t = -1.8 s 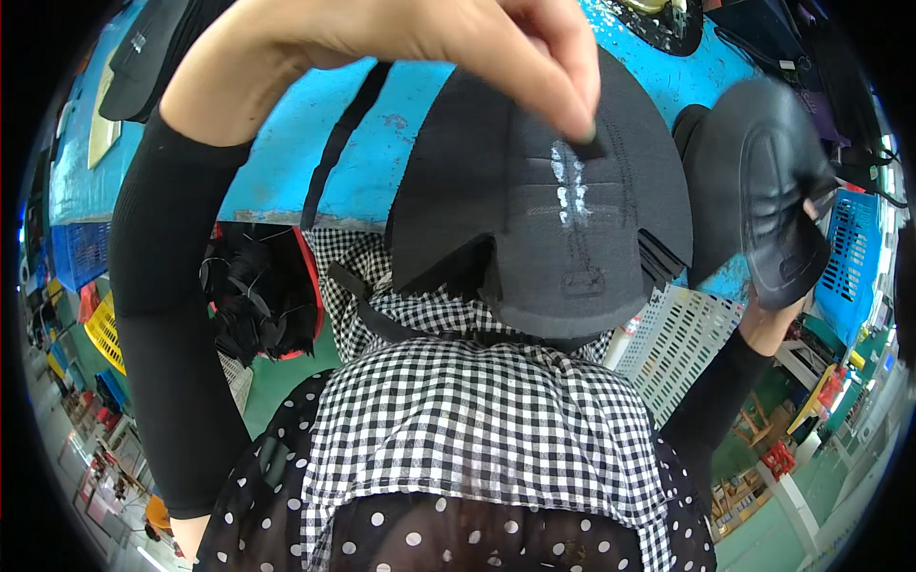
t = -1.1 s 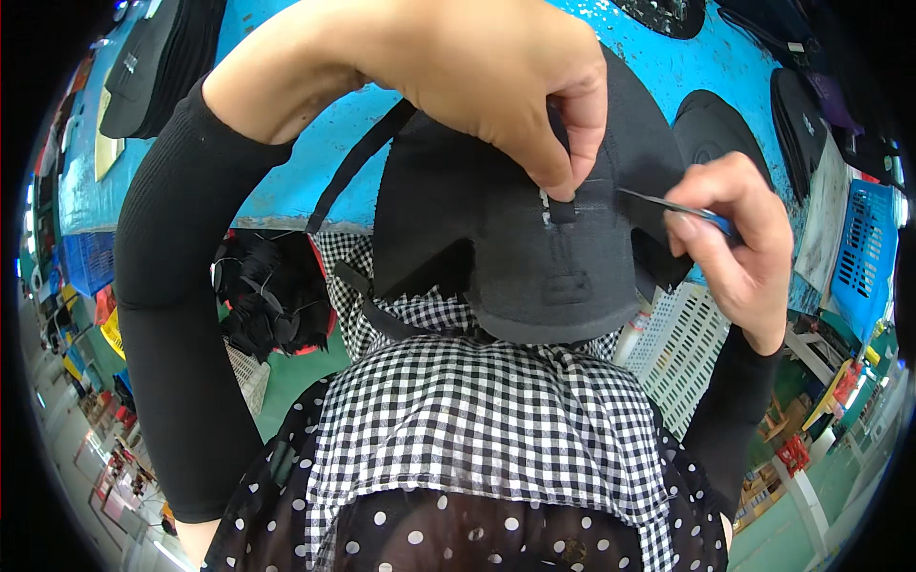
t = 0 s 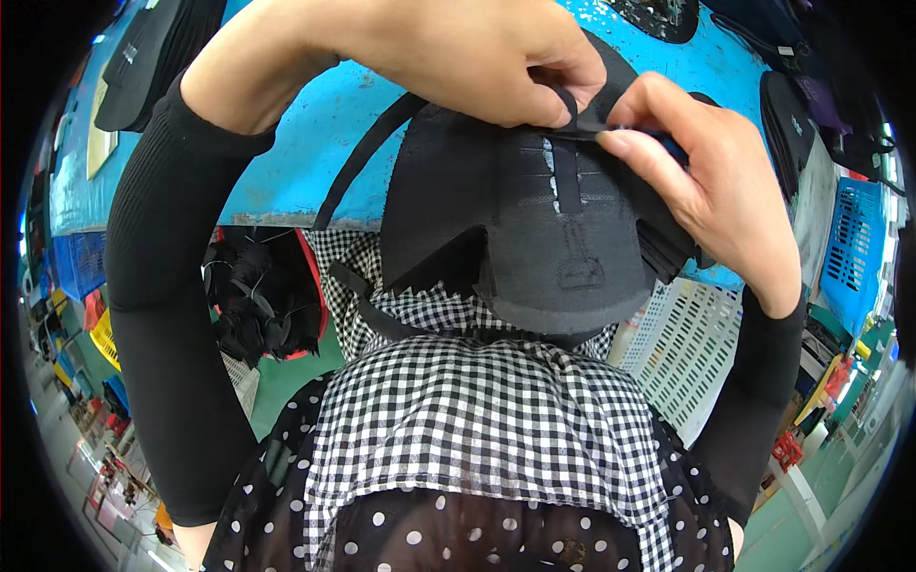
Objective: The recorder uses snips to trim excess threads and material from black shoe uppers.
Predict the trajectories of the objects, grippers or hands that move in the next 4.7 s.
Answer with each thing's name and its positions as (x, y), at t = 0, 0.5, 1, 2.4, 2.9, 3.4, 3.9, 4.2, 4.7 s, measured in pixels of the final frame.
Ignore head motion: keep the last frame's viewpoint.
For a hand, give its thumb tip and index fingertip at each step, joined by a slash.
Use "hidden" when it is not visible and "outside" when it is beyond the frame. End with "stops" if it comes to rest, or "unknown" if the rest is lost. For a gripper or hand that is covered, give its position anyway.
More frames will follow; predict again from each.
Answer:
blue-handled thread snips: (615, 134) (517, 202) (838, 165) (637, 159) (546, 177) (593, 77) (769, 150) (781, 126) (795, 171)
long black ribbon: (375, 137) (378, 128) (343, 90) (386, 138) (405, 114) (394, 72) (593, 159) (660, 206) (708, 249)
black shoe upper: (541, 193) (541, 193) (759, 138) (720, 162) (720, 162) (720, 162) (720, 162) (702, 187) (738, 198)
black shoe upper: hidden hidden (561, 176) (561, 176) (561, 176) (620, 192) (753, 117) (751, 98) (776, 143)
left hand: (566, 110)/(543, 110) (591, 78)/(578, 83) outside (562, 129)/(544, 124) (555, 82)/(537, 73) unknown
right hand: (626, 138)/(641, 122) (549, 209)/(564, 163) (773, 152)/(765, 112) (630, 173)/(652, 152) (572, 198)/(596, 159) (619, 117)/(620, 82) (760, 142)/(751, 122) (764, 106)/(754, 101) (787, 160)/(775, 135)

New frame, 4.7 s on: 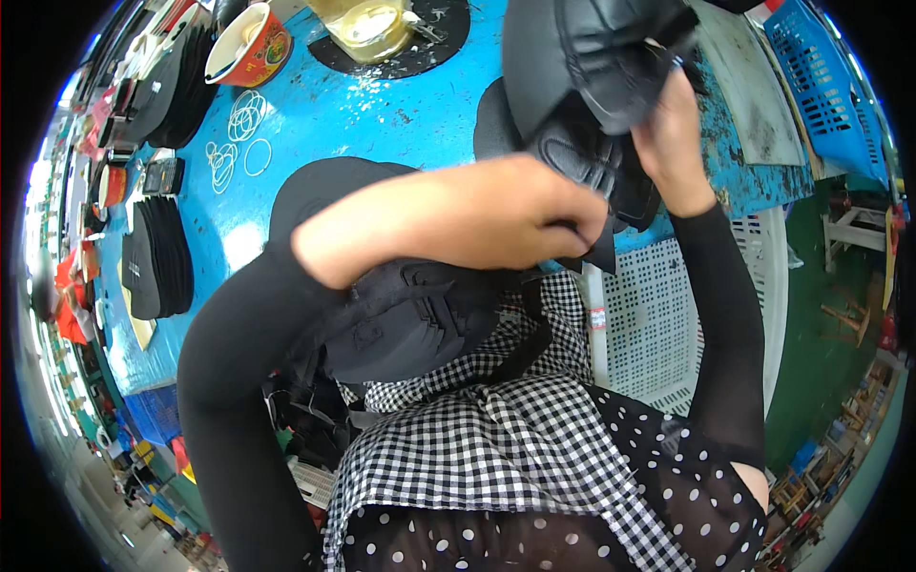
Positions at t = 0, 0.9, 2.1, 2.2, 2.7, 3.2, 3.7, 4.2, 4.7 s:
blue-handled thread snips: (673, 60) (657, 149) (429, 266) (424, 266) (404, 223) (377, 213) (348, 264) (387, 157) (728, 145)
long black ribbon: (568, 229) (185, 318) (260, 309) (261, 304) (267, 313) (262, 314) (229, 302) (229, 303) (252, 314)
black shoe upper: (594, 57) (463, 155) (463, 155) (463, 155) (463, 155) (463, 155) (463, 155) hidden hidden
black shoe upper: (394, 279) (394, 279) (394, 279) (394, 279) (394, 279) (394, 279) (394, 279) (354, 226) (338, 235)
left hand: (565, 236)/(562, 227) (119, 224)/(143, 191) (319, 264)/(323, 235) (311, 259)/(324, 241) (313, 250)/(322, 250) (295, 231)/(314, 229) (195, 162)/(227, 147) (196, 150)/(216, 144) (312, 290)/(334, 285)
right hand: (656, 56)/(628, 43) (628, 155)/(618, 149) (434, 277)/(421, 266) (432, 269)/(419, 258) (415, 234)/(400, 212) (380, 234)/(371, 208) (366, 281)/(341, 250) (383, 195)/(366, 151) (732, 136)/(720, 141)

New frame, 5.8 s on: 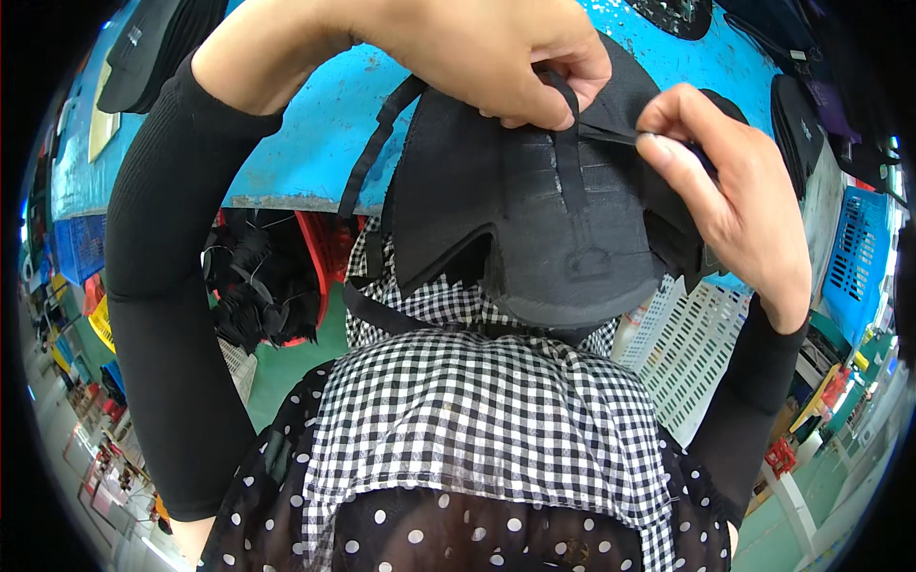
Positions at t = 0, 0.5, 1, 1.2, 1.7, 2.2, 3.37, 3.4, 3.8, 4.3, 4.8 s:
blue-handled thread snips: (640, 139) (588, 181) (703, 178) (735, 179) (790, 185) (617, 200) (500, 218) (487, 217) (485, 194) (698, 207) (801, 230)
long black ribbon: (381, 132) (384, 115) (348, 103) (387, 118) (385, 154) (370, 141) (381, 100) (384, 97) (378, 84) (369, 115) (387, 129)
black shoe upper: (547, 186) (547, 186) (664, 113) (779, 187) (724, 172) (724, 172) (724, 172) (724, 172) (724, 172) hidden hidden
black shoe upper: hidden hidden (533, 150) (533, 150) (533, 150) (533, 150) (533, 150) (533, 150) (533, 150) (779, 163) (725, 166)
left hand: (568, 114)/(551, 109) (570, 60)/(555, 62) outside (602, 110)/(584, 111) (597, 166)/(584, 176) (566, 119)/(556, 99) outside outside unknown
right hand: (646, 145)/(669, 139) (598, 192)/(596, 152) (686, 111)/(679, 78) (792, 227)/(801, 198) (789, 183)/(778, 164) (619, 208)/(625, 192) (549, 207)/(560, 171) (540, 216)/(550, 181) (534, 193)/(549, 173) (817, 221)/(814, 187) (798, 230)/(786, 231)

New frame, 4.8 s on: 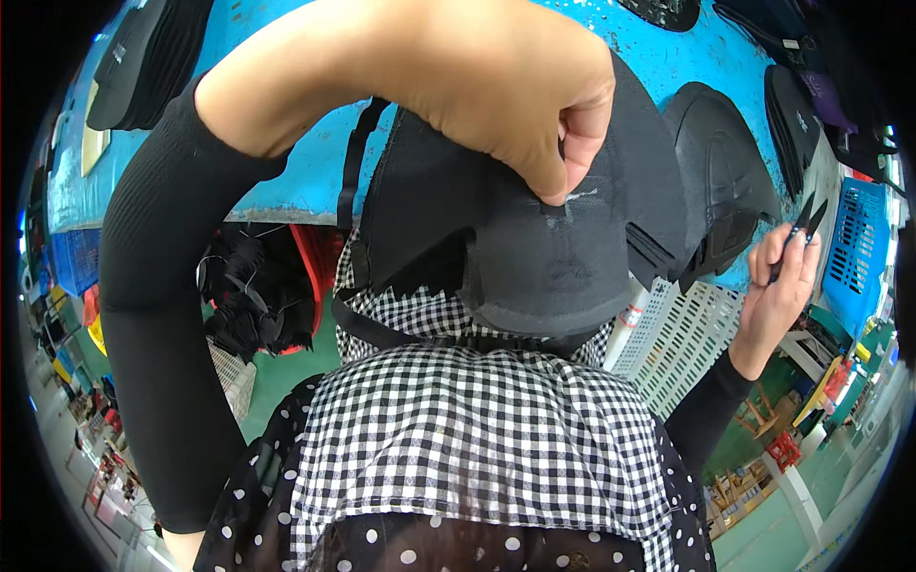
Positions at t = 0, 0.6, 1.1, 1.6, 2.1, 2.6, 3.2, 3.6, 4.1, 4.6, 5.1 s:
blue-handled thread snips: (800, 233) (628, 221) (620, 190) (609, 145) (461, 215) (618, 201) (759, 203) (616, 220) (636, 167) (632, 157) (488, 214)
long black ribbon: (356, 143) (362, 157) (376, 133) (381, 142) (353, 73) (373, 100) (383, 148) (384, 138) (373, 154) (373, 143) (339, 95)
black shoe upper: (530, 203) (530, 203) (530, 203) (530, 203) (530, 203) (749, 186) (711, 158) stops
left hand: (574, 178)/(556, 174) (556, 192)/(552, 175) (568, 112)/(533, 127) (531, 119)/(532, 104) outside (591, 75)/(568, 84) (591, 186)/(567, 162) (573, 128)/(556, 119) (561, 118)/(544, 113) (553, 74)/(548, 72) unknown
right hand: (797, 233)/(785, 234) (622, 231)/(627, 215) (618, 199)/(628, 184) (615, 155)/(633, 143) (507, 233)/(532, 182) (791, 229)/(783, 200) (740, 213)/(737, 189) (616, 224)/(628, 210) (632, 189)/(645, 158) (616, 170)/(636, 150) (537, 217)/(537, 180)

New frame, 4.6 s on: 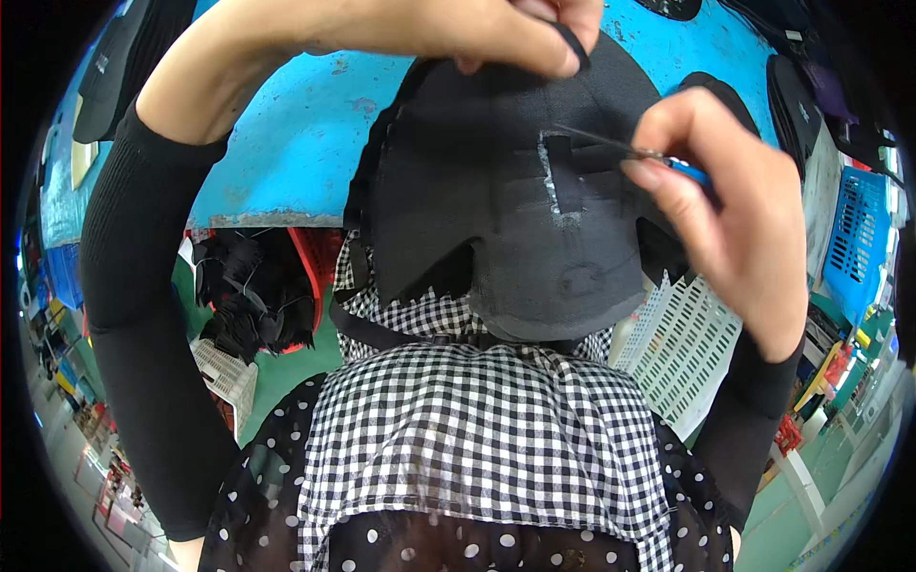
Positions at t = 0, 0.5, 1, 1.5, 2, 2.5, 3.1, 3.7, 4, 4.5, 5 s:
blue-handled thread snips: (647, 156) (495, 213) (730, 226) (819, 244) (641, 225) (650, 123) (508, 211) (537, 209) (604, 147) (798, 266) (699, 198)
long black ribbon: (374, 143) (336, 93) (330, 134) (366, 148) (366, 146) (365, 143) (364, 112) (338, 98) (319, 114) (362, 153) (364, 162)
black shoe upper: (532, 186) (532, 186) (791, 163) (738, 158) (738, 158) (738, 158) (738, 158) (738, 158) (738, 158) hidden hidden
black shoe upper: hidden hidden (527, 155) (527, 155) (527, 155) (527, 155) (527, 155) (527, 155) (546, 118) (741, 111) (741, 111)
right hand: (630, 169)/(651, 149) (546, 216)/(547, 178) (824, 234)/(820, 194) (821, 228)/(806, 244) (641, 231)/(650, 217) (649, 147)/(662, 122) (541, 231)/(560, 175) (532, 221)/(544, 140) (592, 153)/(579, 91) (801, 256)/(794, 242) (682, 207)/(689, 193)

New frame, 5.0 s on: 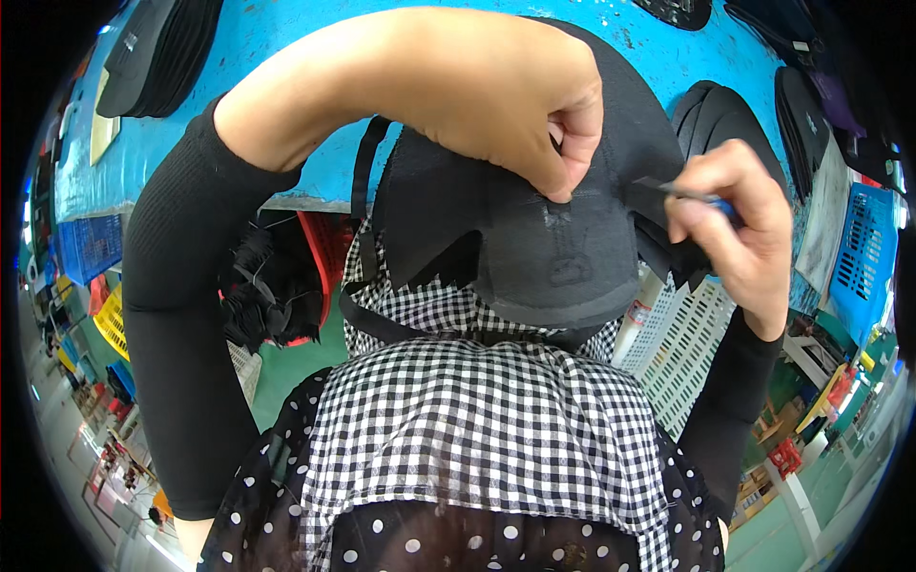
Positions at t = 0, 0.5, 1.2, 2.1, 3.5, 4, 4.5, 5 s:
blue-handled thread snips: (690, 196) (621, 180) (611, 137) (544, 141) (633, 183) (607, 134) (476, 201) hidden
long black ribbon: (365, 154) (373, 172) (375, 169) (365, 80) (391, 144) (391, 144) (396, 102) (377, 117)
black shoe upper: (532, 197) (532, 197) (532, 197) (538, 99) (738, 133) (738, 133) (738, 133) hidden
black shoe upper: hidden hidden hidden (506, 216) (506, 216) (506, 216) (506, 216) (773, 208)
left hand: (567, 192)/(556, 193) (560, 121)/(529, 121) (556, 96)/(548, 93) outside (578, 124)/(554, 120) (576, 113)/(561, 105) outside/(614, 17) (586, 149)/(584, 143)
right hand: (673, 205)/(680, 191) (624, 187)/(633, 174) (611, 141)/(646, 139) (545, 144)/(557, 127) (638, 190)/(645, 174) (623, 144)/(638, 129) (556, 194)/(553, 151) (809, 260)/(808, 225)

